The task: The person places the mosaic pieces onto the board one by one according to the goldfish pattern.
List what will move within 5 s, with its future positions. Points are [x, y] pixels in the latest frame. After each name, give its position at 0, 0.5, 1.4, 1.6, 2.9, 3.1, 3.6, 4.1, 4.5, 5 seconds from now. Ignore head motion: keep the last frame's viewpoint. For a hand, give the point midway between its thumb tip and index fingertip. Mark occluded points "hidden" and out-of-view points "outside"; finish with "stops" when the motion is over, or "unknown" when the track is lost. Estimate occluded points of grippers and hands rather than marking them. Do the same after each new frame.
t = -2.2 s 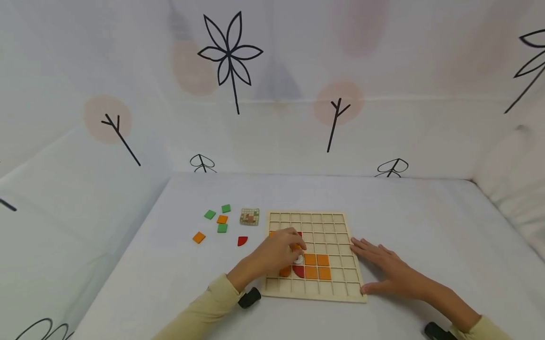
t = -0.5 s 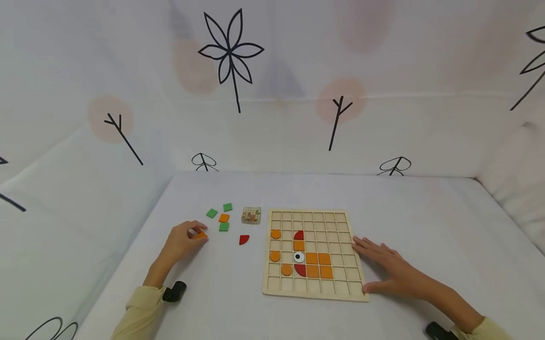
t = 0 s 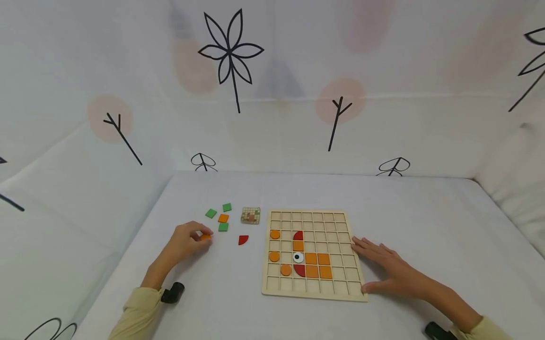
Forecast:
orange square tile: [204, 237] [223, 234] [272, 238] [283, 240] [311, 247] stops
left hand: [218, 239] [236, 238] [286, 243] [298, 245] [324, 252] [323, 250] [290, 235] [250, 226] [230, 223] [231, 220]

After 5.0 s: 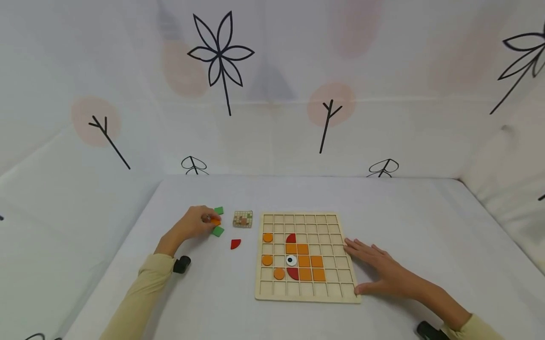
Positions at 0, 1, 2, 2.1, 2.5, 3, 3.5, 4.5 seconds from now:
orange square tile: [215, 222] [229, 225] [264, 233] [268, 235] [283, 238] [301, 242] [312, 249] [315, 249]
left hand: [223, 224] [240, 229] [274, 236] [278, 237] [293, 240] [313, 248] [323, 255] [295, 245]

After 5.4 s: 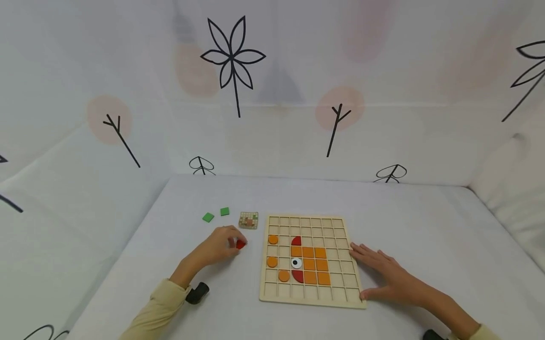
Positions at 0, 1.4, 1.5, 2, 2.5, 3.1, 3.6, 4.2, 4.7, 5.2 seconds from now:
red quarter-circle tile: [240, 245] [297, 260] [305, 262] [327, 270] [336, 275] stops
left hand: [250, 249] [307, 266] [314, 267] [338, 276] [348, 282] [348, 284] [349, 286] [342, 280] [300, 264] [273, 250]

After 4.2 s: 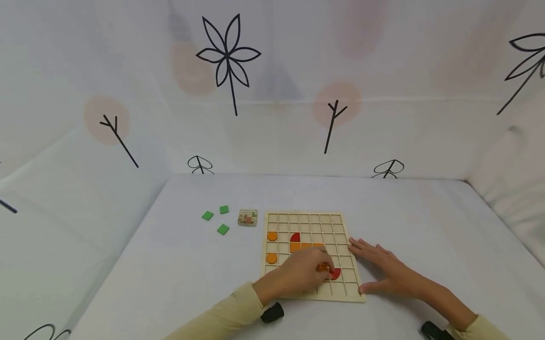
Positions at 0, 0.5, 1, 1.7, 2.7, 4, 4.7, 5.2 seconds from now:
green square tile: [223, 230] [223, 230] [223, 230] [223, 228] [237, 234] [308, 222] [329, 226] [329, 228]
left hand: [340, 275] [298, 260] [271, 246] [236, 230] [248, 238] [318, 224] [341, 230] [339, 231]

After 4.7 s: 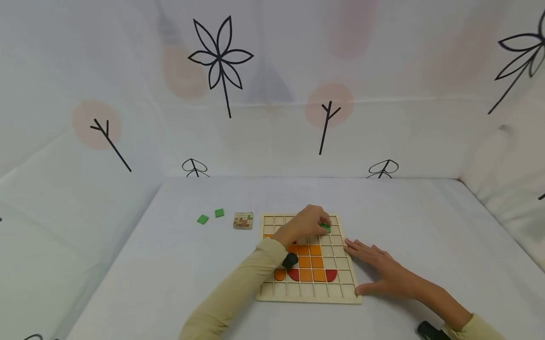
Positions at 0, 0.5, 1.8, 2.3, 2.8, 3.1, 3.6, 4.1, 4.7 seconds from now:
green square tile: [203, 219] [203, 219] [203, 219] [203, 219] [202, 218] [209, 220] [232, 222] [264, 226] [297, 227]
left hand: [337, 231] [335, 232] [255, 216] [220, 217] [213, 218] [220, 222] [245, 226] [278, 230] [312, 234]

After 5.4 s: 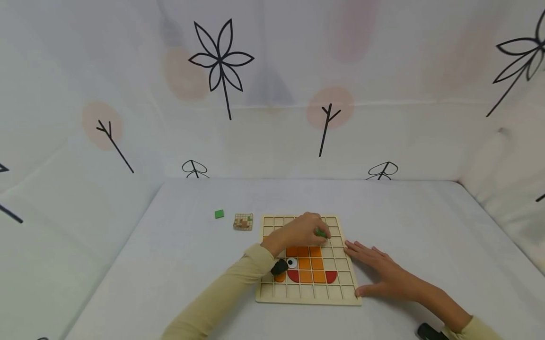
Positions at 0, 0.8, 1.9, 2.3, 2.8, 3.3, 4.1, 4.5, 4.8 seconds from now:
green square tile: [219, 213] [219, 213] [219, 213] [219, 213] [219, 213] [221, 214] [237, 210] [255, 212] [267, 215]
left hand: [336, 242] [339, 244] [277, 231] [249, 223] [228, 213] [230, 214] [248, 211] [265, 215] [278, 218]

